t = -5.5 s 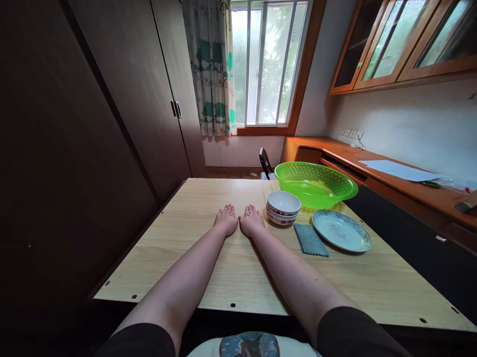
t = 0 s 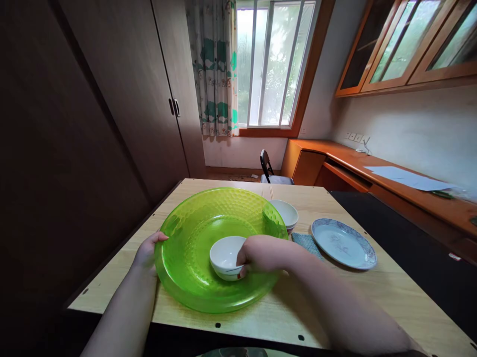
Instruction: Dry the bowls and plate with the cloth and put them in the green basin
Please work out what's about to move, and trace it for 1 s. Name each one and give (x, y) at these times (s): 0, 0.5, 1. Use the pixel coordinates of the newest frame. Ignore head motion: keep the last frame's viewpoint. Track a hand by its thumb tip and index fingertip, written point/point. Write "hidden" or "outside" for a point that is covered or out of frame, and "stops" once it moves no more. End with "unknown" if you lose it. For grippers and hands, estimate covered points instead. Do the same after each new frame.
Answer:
right hand: (245, 275)/(240, 274) (264, 210)/(260, 207) (282, 230)/(285, 233)

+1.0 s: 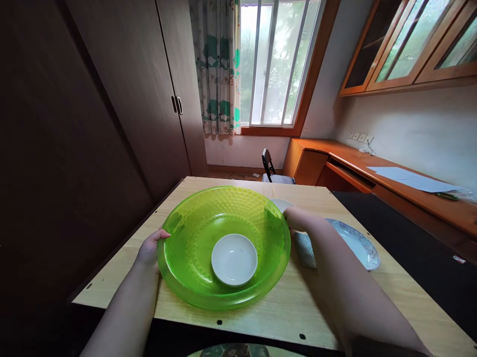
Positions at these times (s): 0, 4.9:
white ceramic bowl: (281, 210) (207, 240)
blue patterned plate: (352, 244) (328, 172)
right hand: (283, 230)/(286, 232) (354, 188)/(349, 187)

